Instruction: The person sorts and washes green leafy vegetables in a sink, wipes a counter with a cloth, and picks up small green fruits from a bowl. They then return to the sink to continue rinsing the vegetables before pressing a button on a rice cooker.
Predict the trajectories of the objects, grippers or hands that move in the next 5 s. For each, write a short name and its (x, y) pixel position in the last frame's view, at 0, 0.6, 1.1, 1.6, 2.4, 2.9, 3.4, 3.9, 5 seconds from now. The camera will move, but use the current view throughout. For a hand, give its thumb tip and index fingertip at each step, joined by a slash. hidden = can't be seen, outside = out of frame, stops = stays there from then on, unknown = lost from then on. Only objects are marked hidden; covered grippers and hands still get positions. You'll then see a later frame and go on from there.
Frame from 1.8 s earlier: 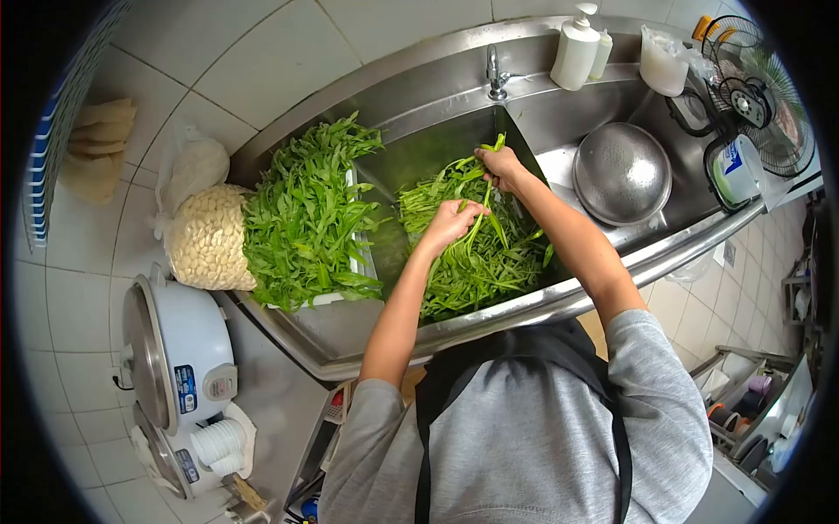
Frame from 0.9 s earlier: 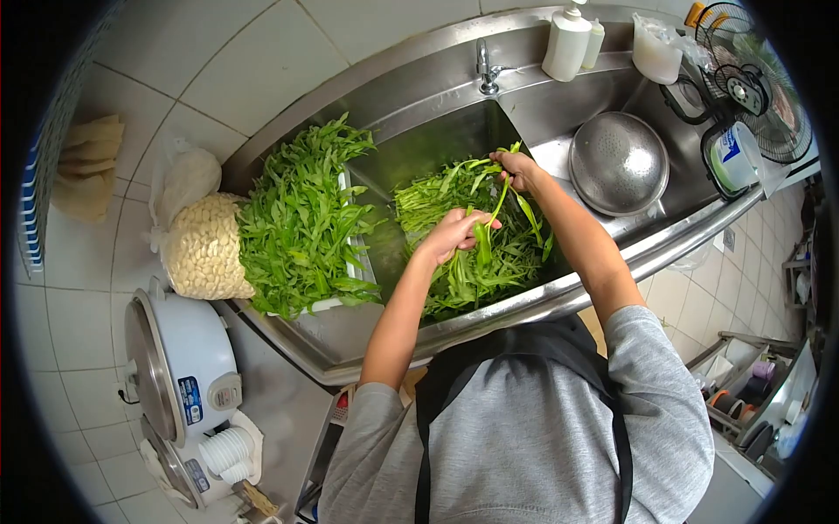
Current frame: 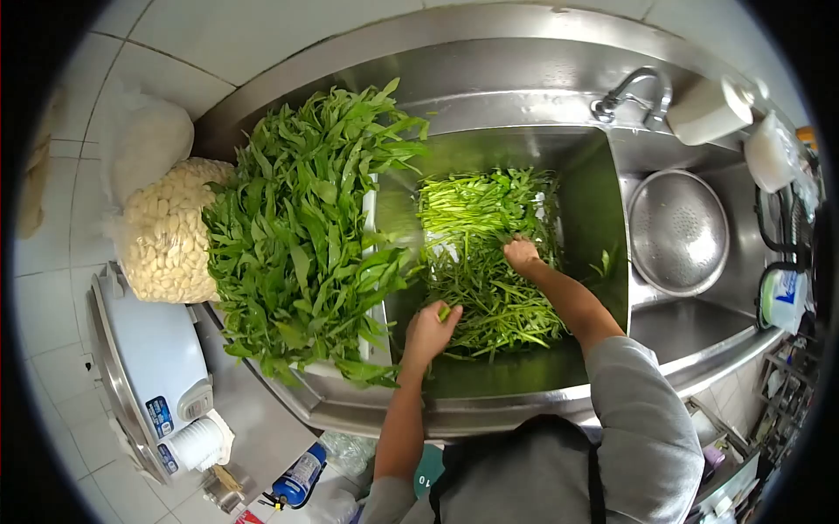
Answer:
bunch of long leafy green stalks: hidden (471, 202) (508, 198) (588, 224) (635, 274) (644, 296) (623, 294) (646, 297) (641, 320)
left hand: (461, 305)/(446, 313) (469, 317)/(456, 320) (470, 315)/(457, 314) (572, 273)/(555, 258) (607, 303)/(594, 282) (587, 302)/(582, 297) (531, 222)/(535, 238) (597, 287)/(572, 271) (576, 361)/(560, 355)
right hand: (516, 254)/(509, 248) (456, 226)/(451, 218) (494, 183)/(499, 177) (574, 192)/(573, 175) (642, 235)/(645, 226) (657, 251)/(643, 252) (637, 249)/(626, 249) (656, 251)/(642, 249) (649, 255)/(643, 271)

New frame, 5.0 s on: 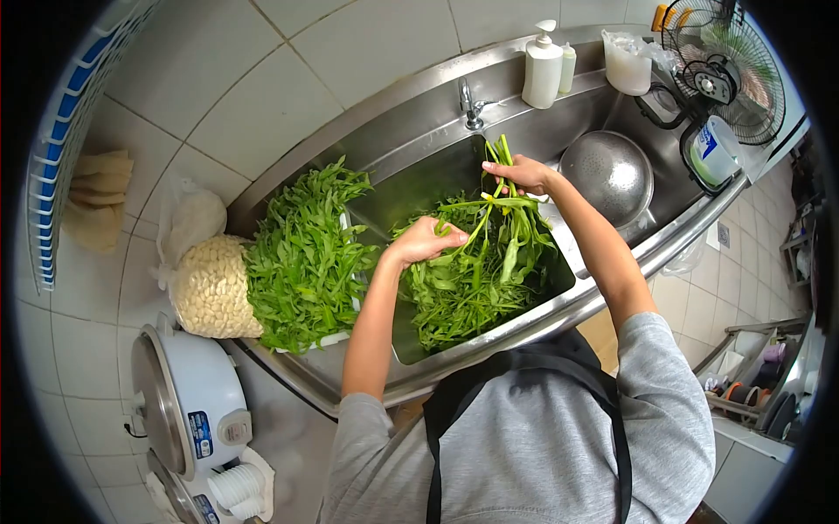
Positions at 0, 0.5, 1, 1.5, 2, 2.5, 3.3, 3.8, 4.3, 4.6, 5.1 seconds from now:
left hand: (467, 234)/(463, 242) (479, 221)/(466, 222) (466, 224)/(466, 233) (469, 224)/(465, 232) (436, 208)/(434, 211) (481, 230)/(473, 226) (476, 219)/(474, 222) (480, 227)/(479, 229) (460, 224)/(455, 219) (478, 214)/(472, 205) (410, 202)/(409, 216)
right hand: (482, 163)/(500, 179) (480, 155)/(495, 172) (483, 159)/(496, 173) (479, 160)/(492, 175) (482, 167)/(487, 182) (490, 156)/(494, 165) (488, 159)/(491, 168) (492, 154)/(492, 163) (505, 153)/(505, 160) (487, 156)/(487, 166) (494, 146)/(494, 159)

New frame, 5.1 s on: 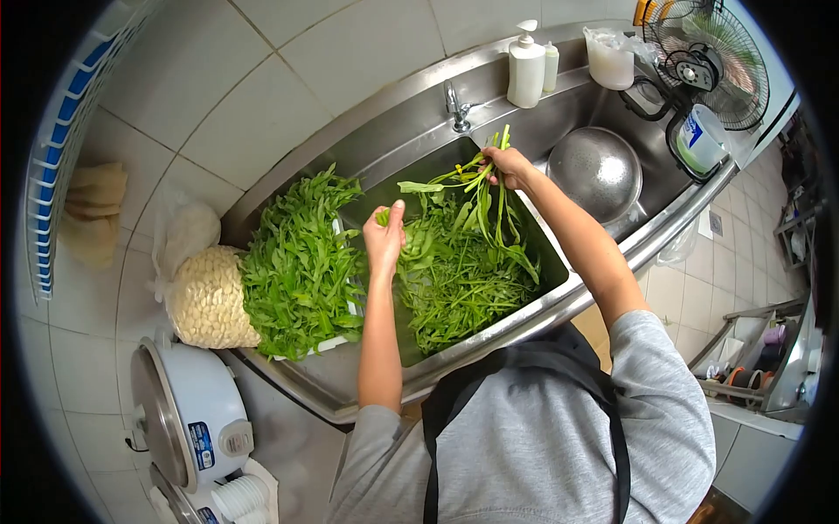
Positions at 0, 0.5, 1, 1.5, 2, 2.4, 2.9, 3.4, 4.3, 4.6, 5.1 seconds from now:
bunch of long leafy green stalks: (493, 187) (470, 193) (501, 186) (484, 193) (485, 193) (487, 192) (491, 190) (494, 189) (485, 193) (487, 199) (493, 200)
handful of green leafy sprigs: hidden hidden (410, 222) (447, 218) (442, 221) (441, 233) (445, 241) (453, 241) (435, 212) (429, 212) (433, 245)
left hand: (401, 203)/(400, 217) (454, 205)/(439, 190) (415, 221)/(407, 224) (466, 216)/(465, 213) (463, 219)/(460, 221) (456, 230)/(461, 230) (463, 243)/(449, 244) (466, 239)/(460, 235) (457, 204)/(461, 210) (445, 201)/(451, 212) (450, 234)/(446, 240)
right hand: (481, 146)/(481, 158) (443, 171)/(452, 183) (480, 166)/(484, 175) (463, 180)/(476, 181) (458, 169)/(472, 180) (461, 166)/(475, 176) (464, 166)/(482, 173) (469, 164)/(485, 173) (453, 173)/(473, 183) (449, 177)/(467, 187) (475, 157)/(475, 168)

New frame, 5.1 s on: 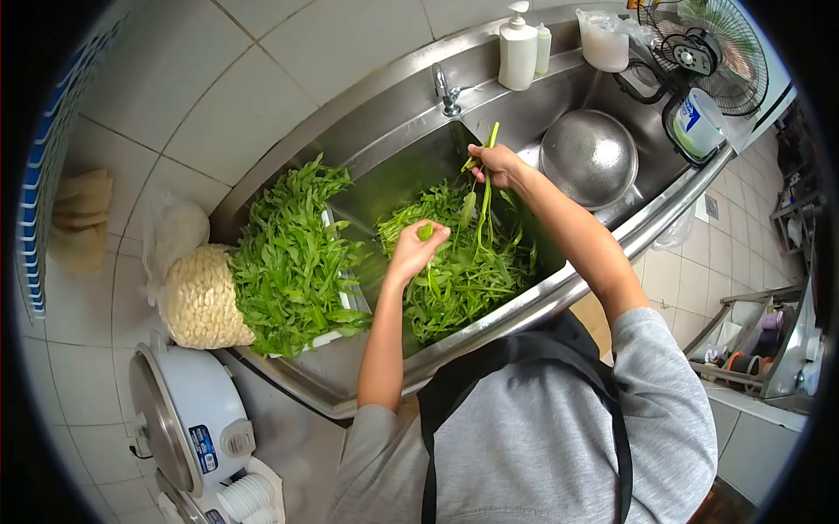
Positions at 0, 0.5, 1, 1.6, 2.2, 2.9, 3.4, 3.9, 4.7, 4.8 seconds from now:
bunch of long leafy green stalks: (486, 186) (479, 190) (477, 168) hidden hidden hidden hidden hidden hidden hidden
handful of green leafy sprigs: (426, 234) (450, 213) (432, 272) (432, 199) (443, 207) (453, 214) (408, 216) (452, 180) (469, 178) (464, 180)
left hand: (443, 223)/(439, 229) (472, 206)/(473, 208) (418, 232)/(421, 245) (418, 172)/(420, 174) (455, 138)/(456, 139) (440, 220)/(449, 214) (408, 216)/(403, 215) (452, 181)/(440, 181) (455, 155)/(462, 161) (442, 154)/(449, 159)
right hand: (467, 141)/(467, 153) (460, 144)/(459, 154) (467, 152)/(465, 162) (459, 94)/(460, 78) (467, 154)/(453, 160) (473, 221)/(473, 218) (461, 201)/(462, 200) (467, 164)/(464, 162) (474, 158)/(477, 160) (479, 172)/(483, 169)

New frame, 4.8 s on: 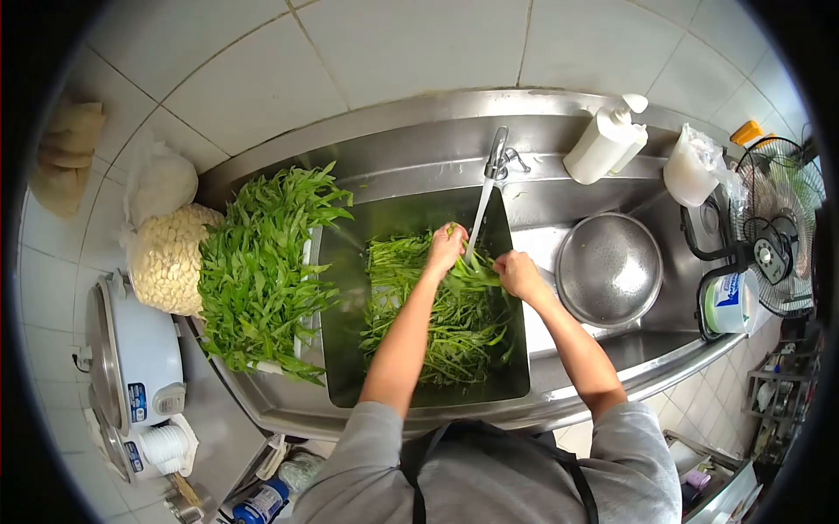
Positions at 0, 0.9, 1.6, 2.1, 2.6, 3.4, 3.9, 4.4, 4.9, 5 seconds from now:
handful of green leafy sprigs: (472, 265) (458, 230) (301, 311) hidden hidden hidden hidden hidden hidden hidden
left hand: (463, 225)/(468, 232) (456, 202)/(456, 204) (287, 332)/(288, 313) (255, 322)/(255, 302) (367, 351)/(381, 329) (644, 420)/(651, 392) (705, 435)/(709, 421) (740, 405)/(739, 398) (739, 365)/(735, 362) (748, 363)/(745, 361)
right hand: (492, 266)/(498, 262) (500, 165)/(512, 148) (336, 287)/(294, 289) (277, 343)/(265, 345) (397, 327)/(413, 312) (681, 416)/(694, 399) (688, 456)/(692, 454) (736, 460)/(736, 461) (773, 447)/(775, 445) (771, 451)/(772, 450)

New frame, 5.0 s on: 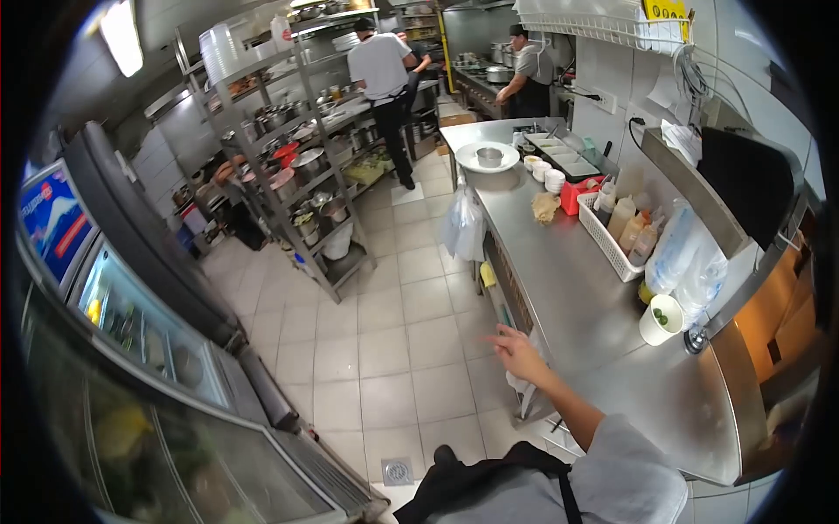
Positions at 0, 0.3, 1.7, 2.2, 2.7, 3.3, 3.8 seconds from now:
tan cleaning cloth: (545, 206) (545, 206) (516, 200) (516, 202) (522, 200) (501, 199) (538, 215)
left hand: (404, 505)/(403, 505) (357, 372)/(355, 369) (500, 172)/(509, 168) (507, 178)/(516, 178) (508, 175)/(511, 179) (529, 195)/(529, 197) (545, 205)/(554, 201)
right hand: (499, 346)/(490, 335) (513, 270)/(510, 261) (519, 166)/(524, 166) (521, 165)/(525, 167) (528, 172)/(533, 176) (523, 173)/(517, 180) (576, 212)/(587, 219)

